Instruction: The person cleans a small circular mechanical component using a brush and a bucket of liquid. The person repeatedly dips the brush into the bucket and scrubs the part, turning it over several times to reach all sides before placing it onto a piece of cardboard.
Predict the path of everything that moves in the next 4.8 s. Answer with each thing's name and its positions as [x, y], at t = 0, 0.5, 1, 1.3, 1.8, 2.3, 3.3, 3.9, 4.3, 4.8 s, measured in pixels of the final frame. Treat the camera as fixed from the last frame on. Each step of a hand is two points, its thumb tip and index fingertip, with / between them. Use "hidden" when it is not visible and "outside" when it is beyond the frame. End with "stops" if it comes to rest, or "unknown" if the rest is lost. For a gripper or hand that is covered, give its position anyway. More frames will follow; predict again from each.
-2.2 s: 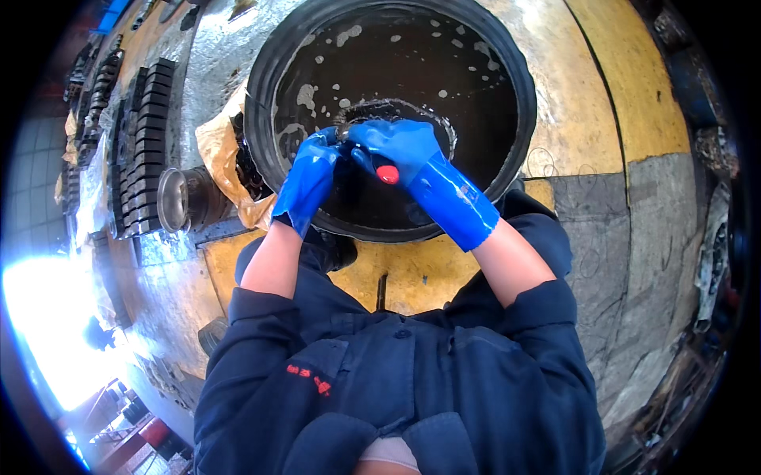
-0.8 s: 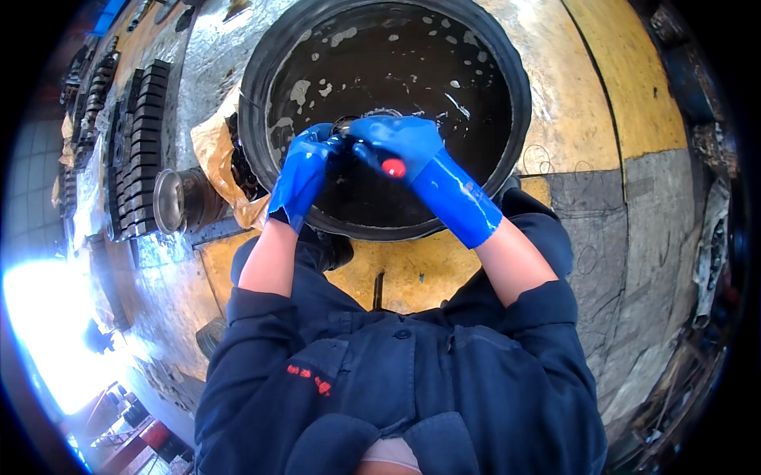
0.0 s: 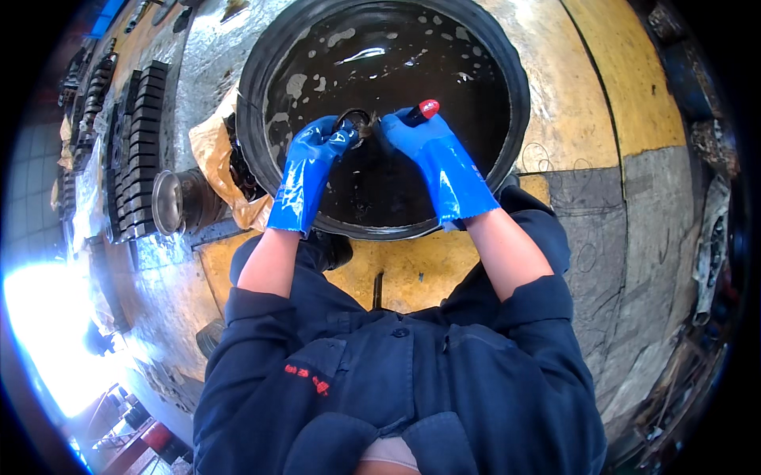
brush with red-tipped handle: [401, 122] [402, 135] [388, 150] [415, 124] [393, 124] [396, 122] [390, 129] [400, 132] [391, 131] [416, 122]
left hand: [350, 133]/[347, 126] [336, 120]/[340, 112] [368, 155]/[375, 137] [343, 134]/[349, 134] [344, 130]/[349, 129] [351, 129]/[350, 123] [342, 131]/[348, 129] [342, 123]/[342, 117] [348, 128]/[351, 112] [344, 131]/[350, 130]
right hand: [381, 122]/[383, 129] [380, 128]/[387, 137] [393, 147]/[394, 145] [400, 122]/[414, 121] [376, 124]/[382, 124] [378, 120]/[387, 128] [374, 128]/[377, 126] [388, 124]/[395, 137] [376, 141]/[387, 140] [405, 124]/[417, 127]

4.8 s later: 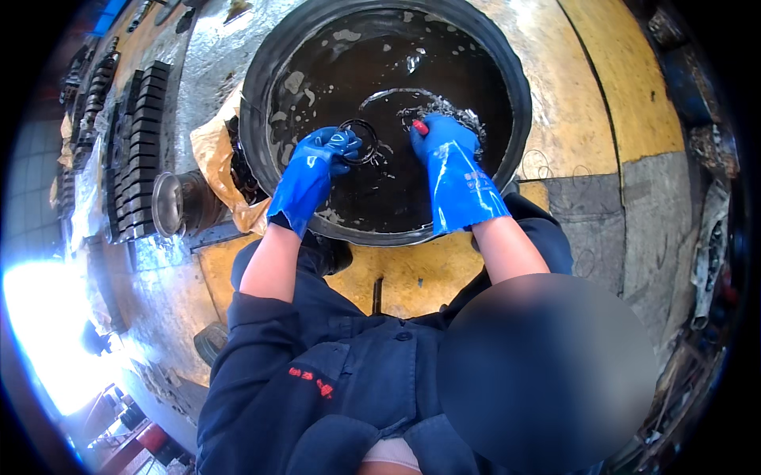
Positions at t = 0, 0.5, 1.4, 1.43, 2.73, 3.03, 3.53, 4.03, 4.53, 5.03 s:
brush with red-tipped handle: [420, 128] [397, 125] [407, 135] [406, 135] [375, 152] [393, 136] [383, 145] [410, 133] [403, 139] [404, 142]
small dark metal ring: [358, 141] [358, 135] [348, 130] [346, 131] [359, 140] [347, 138] [346, 137] [353, 146] [354, 133] [366, 127]
right hand: [409, 131]/[420, 133] [381, 126]/[387, 126] [396, 127]/[405, 139] [395, 128]/[405, 139] [368, 164]/[374, 159] [381, 138]/[389, 135] [366, 155]/[372, 149] [396, 131]/[403, 134] [395, 130]/[396, 138] [382, 135]/[388, 148]

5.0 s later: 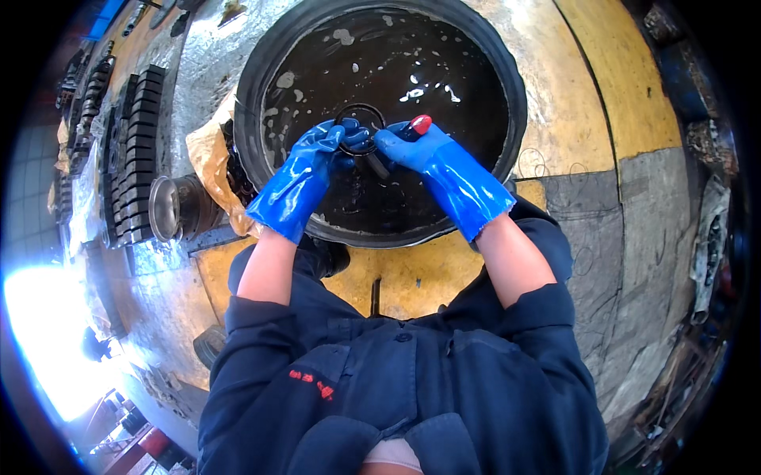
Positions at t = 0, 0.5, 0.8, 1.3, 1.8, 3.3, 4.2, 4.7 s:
brush with red-tipped handle: [397, 142] [382, 154] [416, 122] [415, 125] [407, 119] [404, 130] [393, 144] [393, 140]
small dark metal ring: [359, 128] [357, 139] [330, 127] [338, 127] [345, 132] [359, 143] [358, 133] [340, 136]
left hand: [339, 127]/[348, 122] [349, 135]/[363, 138] [319, 133]/[333, 128] [328, 130]/[341, 130] [341, 135]/[344, 133] [348, 140]/[351, 135] [343, 140]/[339, 133] [336, 137]/[334, 135]
right hand: [376, 137]/[382, 149] [377, 157]/[375, 147] [397, 126]/[397, 126] [395, 123]/[395, 118] [389, 111]/[388, 117] [392, 134]/[401, 130] [376, 131]/[367, 142] [383, 139]/[396, 137]

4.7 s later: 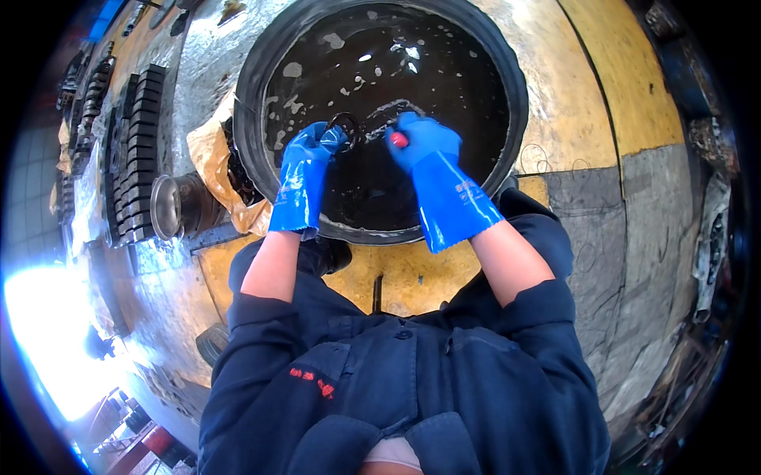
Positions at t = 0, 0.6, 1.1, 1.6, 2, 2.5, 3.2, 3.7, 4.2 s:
brush with red-tipped handle: [396, 135] [411, 112] [450, 107] [453, 103] [453, 106] [441, 105] [441, 91] [471, 85] [460, 79]
small dark metal ring: [342, 132] [350, 130] [383, 103] [386, 118] [400, 118] [205, 122] hidden hidden hidden
left hand: [339, 133]/[337, 131] [344, 139]/[343, 123] [367, 113]/[378, 102] [379, 131]/[386, 130] [388, 131]/[395, 129] [212, 137]/[222, 134] [285, 110]/[278, 90] [345, 143]/[338, 126] [361, 185]/[361, 171]
right hand: [386, 134]/[400, 133] [406, 102]/[401, 113] [429, 98]/[416, 103] [431, 93]/[418, 95] [428, 92]/[424, 91] [426, 98]/[425, 95] [428, 83]/[423, 86] [480, 122]/[473, 125] [445, 93]/[440, 100]

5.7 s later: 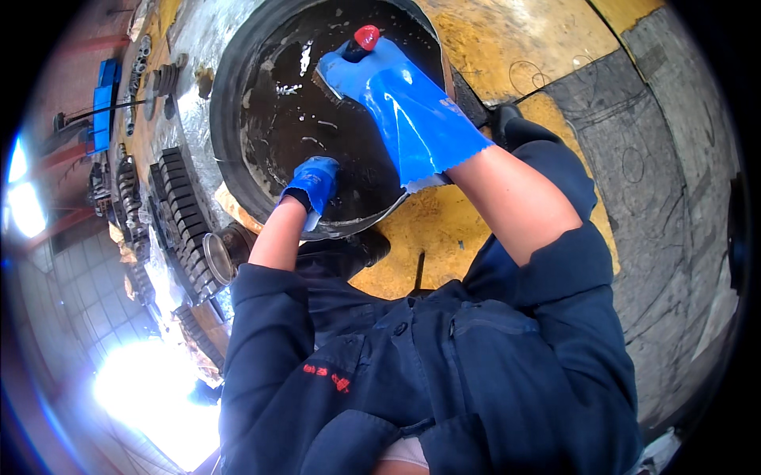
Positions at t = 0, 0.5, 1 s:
brush with red-tipped handle: [345, 59] [344, 65] [342, 101]
left hand: [328, 186]/[331, 176] [331, 188]/[337, 178] [292, 166]/[298, 158]
right hand: [328, 62]/[339, 72] [328, 71]/[341, 79] [326, 107]/[337, 109]

